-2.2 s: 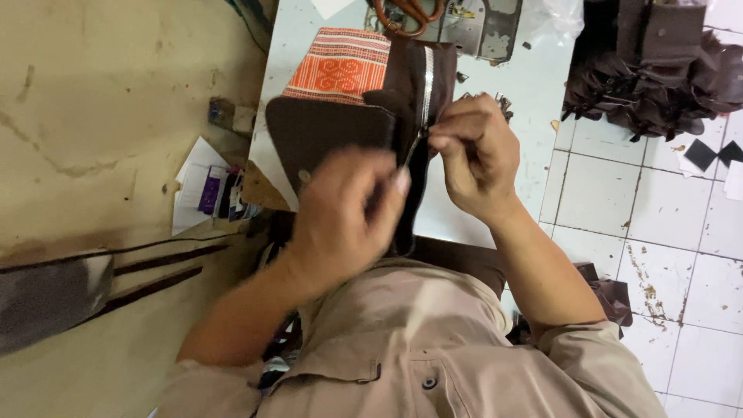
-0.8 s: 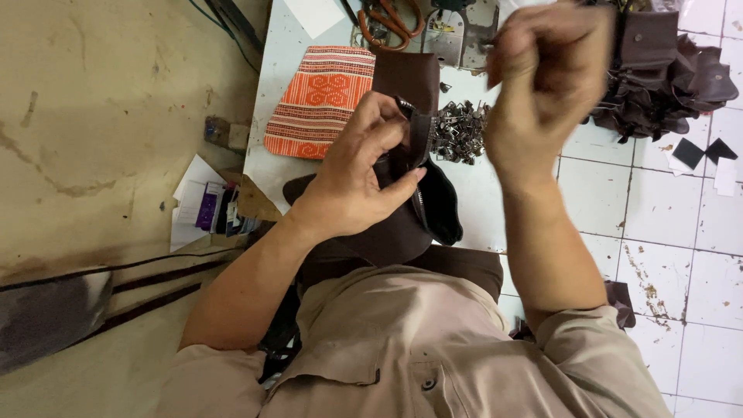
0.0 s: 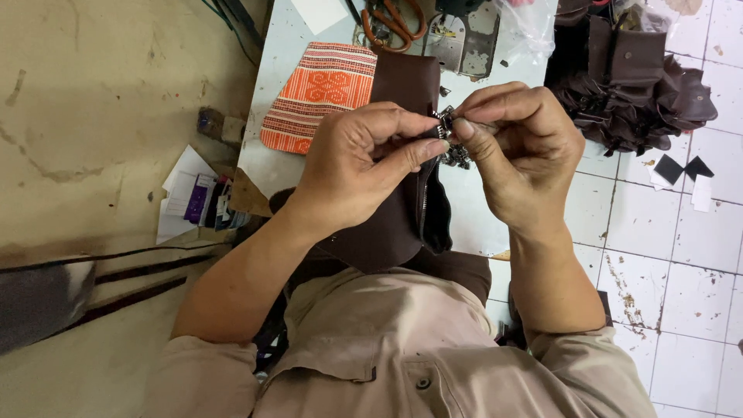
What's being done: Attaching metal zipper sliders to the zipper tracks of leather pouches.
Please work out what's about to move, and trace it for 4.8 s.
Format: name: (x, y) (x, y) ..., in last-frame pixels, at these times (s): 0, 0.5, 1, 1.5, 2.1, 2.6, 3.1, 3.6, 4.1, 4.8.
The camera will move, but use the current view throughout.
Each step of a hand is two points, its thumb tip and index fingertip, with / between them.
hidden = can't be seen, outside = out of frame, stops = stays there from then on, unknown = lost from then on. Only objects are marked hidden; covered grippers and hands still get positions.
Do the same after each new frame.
dark brown leather pouch: (392, 221) (395, 224) (393, 226) (393, 226) (395, 224) (401, 229) (415, 239) (414, 239) (434, 239) (444, 236)
metal zipper slider: (450, 120) (455, 131) (454, 140) (447, 142) (444, 144) (449, 167) (457, 186) (458, 200) (456, 188) (446, 201)
left hand: (443, 152)/(442, 129) (452, 162)/(449, 140) (449, 162)/(449, 148) (444, 159)/(445, 140) (435, 154)/(445, 145) (438, 171)/(447, 162) (447, 186)/(458, 172) (450, 198)/(460, 195) (442, 197)/(447, 188) (435, 199)/(439, 199)
right hand: (455, 123)/(477, 121) (462, 128)/(477, 132) (464, 133)/(473, 138) (466, 145)/(463, 153) (465, 140)/(439, 143) (459, 180)/(471, 177) (473, 203)/(485, 195) (468, 205)/(474, 205) (469, 199)/(473, 189) (464, 202)/(457, 195)

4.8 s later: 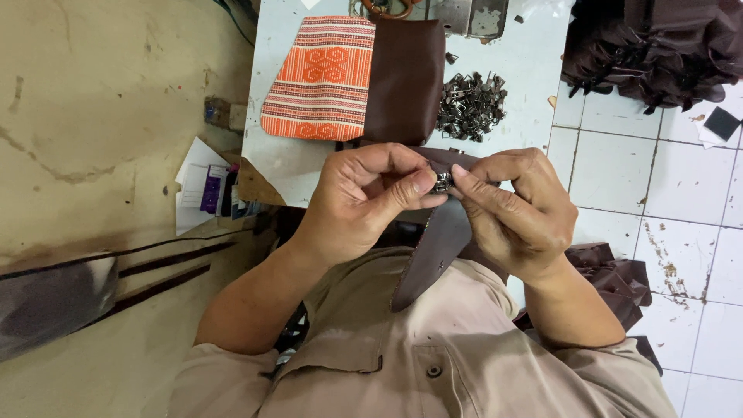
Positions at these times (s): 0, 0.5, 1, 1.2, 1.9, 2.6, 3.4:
dark brown leather pouch: (441, 221) (438, 223) (437, 222) (437, 222) (438, 223) (431, 221) (413, 223)
left hand: (429, 181)/(435, 181) (429, 182)/(428, 186) (438, 189)/(424, 194) (433, 180)/(430, 191) (446, 188)/(431, 196) (432, 168)/(432, 175) (443, 138)/(423, 163)
right hand: (462, 182)/(454, 175) (454, 186)/(454, 173) (452, 187)/(460, 189) (457, 190)/(461, 173) (448, 189)/(459, 183) (462, 198)/(445, 190) (436, 184)/(431, 183)

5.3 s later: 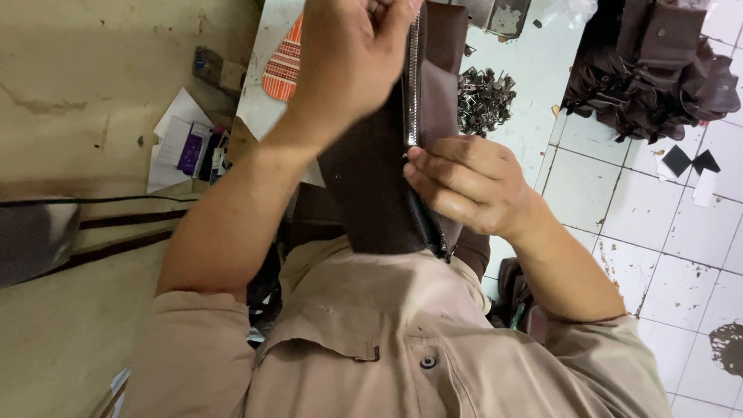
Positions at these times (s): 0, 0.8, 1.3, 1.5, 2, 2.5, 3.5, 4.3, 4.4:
dark brown leather pouch: (383, 157) (371, 142) (397, 148) (393, 124) (395, 99) (388, 110) (391, 110) (389, 112) (385, 117)
metal zipper slider: (409, 154) (429, 66) (443, 136) (456, 130) (437, 146) (431, 172) (418, 167) (424, 179) (422, 180)
left hand: outside/(379, 32) outside/(415, 0) unknown
right hand: (415, 173)/(416, 176) (442, 62)/(436, 65) (465, 144)/(450, 145) (468, 129)/(469, 130) (448, 139)/(447, 139) (450, 180)/(433, 179) (424, 163)/(423, 164) (438, 174)/(436, 173) (437, 173)/(435, 171)

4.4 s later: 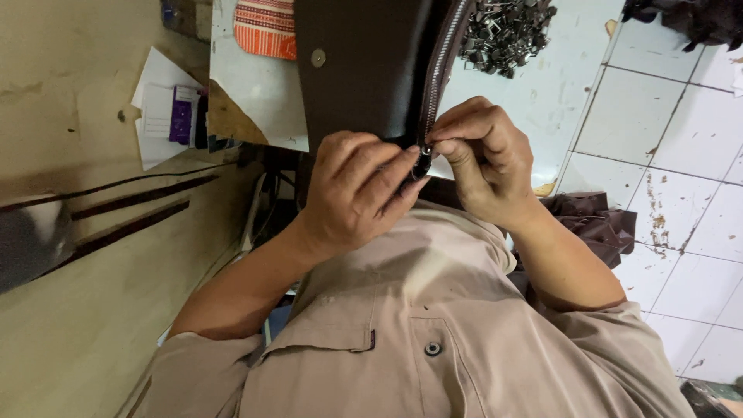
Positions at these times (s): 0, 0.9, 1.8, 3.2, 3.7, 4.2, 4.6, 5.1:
dark brown leather pouch: (374, 70) (389, 37) (385, 72) (371, 64) (365, 65) (381, 53) (365, 62) (351, 61)
metal zipper slider: (426, 150) (416, 157) (412, 154) (437, 149) (435, 149) (435, 155) (394, 142) (372, 147)
left hand: (424, 177)/(417, 154) (456, 92)/(413, 97) (410, 170)/(408, 167) (469, 90)/(438, 98) (470, 88)/(434, 99) (457, 86)/(428, 97) (395, 172)/(378, 142) (363, 155)/(367, 152)
right hand: (444, 141)/(443, 137) (433, 155)/(426, 156) (422, 146)/(421, 144) (453, 155)/(447, 154) (443, 152)/(444, 151) (448, 158)/(442, 163) (409, 140)/(410, 154) (382, 149)/(392, 161)

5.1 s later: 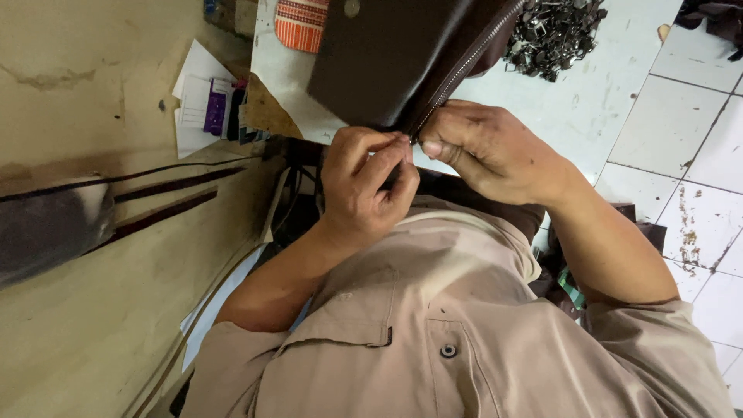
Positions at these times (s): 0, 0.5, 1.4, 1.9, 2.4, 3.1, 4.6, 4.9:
dark brown leather pouch: (401, 52) (392, 61) (390, 42) (382, 34) (379, 64) (395, 69) (439, 155) (486, 153)
metal zipper slider: (414, 140) (417, 135) (411, 135) (415, 148) (408, 136) hidden outside outside
left hand: (404, 149)/(409, 146) (405, 149)/(416, 143) (433, 85)/(391, 104) (454, 70)/(423, 81) (394, 139)/(388, 122) (401, 180)/(391, 164) (436, 229)/(420, 215) (493, 108)/(475, 101)
right hand: (425, 144)/(433, 156) (425, 138)/(433, 151) (422, 142)/(440, 150) (427, 153)/(434, 159) (424, 138)/(429, 148) outside/(517, 19) outside (612, 8)/(596, 16)

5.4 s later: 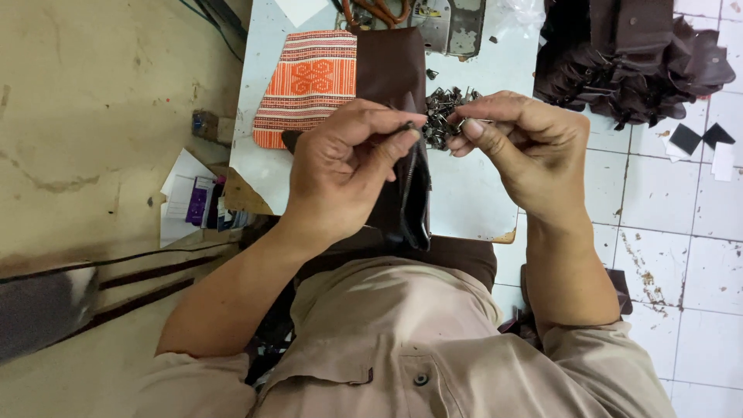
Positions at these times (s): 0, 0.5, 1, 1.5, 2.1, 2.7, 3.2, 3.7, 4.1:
dark brown leather pouch: (397, 203) (403, 209) (405, 216) (405, 219) (402, 217) (411, 220) stops
metal zipper slider: (457, 125) (458, 124) (456, 134) (455, 139) (438, 140) (448, 173) (456, 191) (454, 196) (451, 201)
left hand: (411, 136)/(421, 122) (444, 150)/(446, 131) (454, 162)/(454, 139) (456, 166)/(454, 144) (435, 155)/(442, 156) (436, 179)/(446, 174) (442, 187)/(446, 189) (441, 191)/(443, 196) (444, 198)/(445, 203)
right hand: (467, 127)/(463, 112) (468, 130)/(489, 130) (469, 141)/(486, 144) (472, 148)/(484, 153) (500, 154)/(481, 124) (460, 187)/(455, 155) (469, 200)/(480, 163) (466, 208)/(481, 164) (465, 207)/(480, 162)

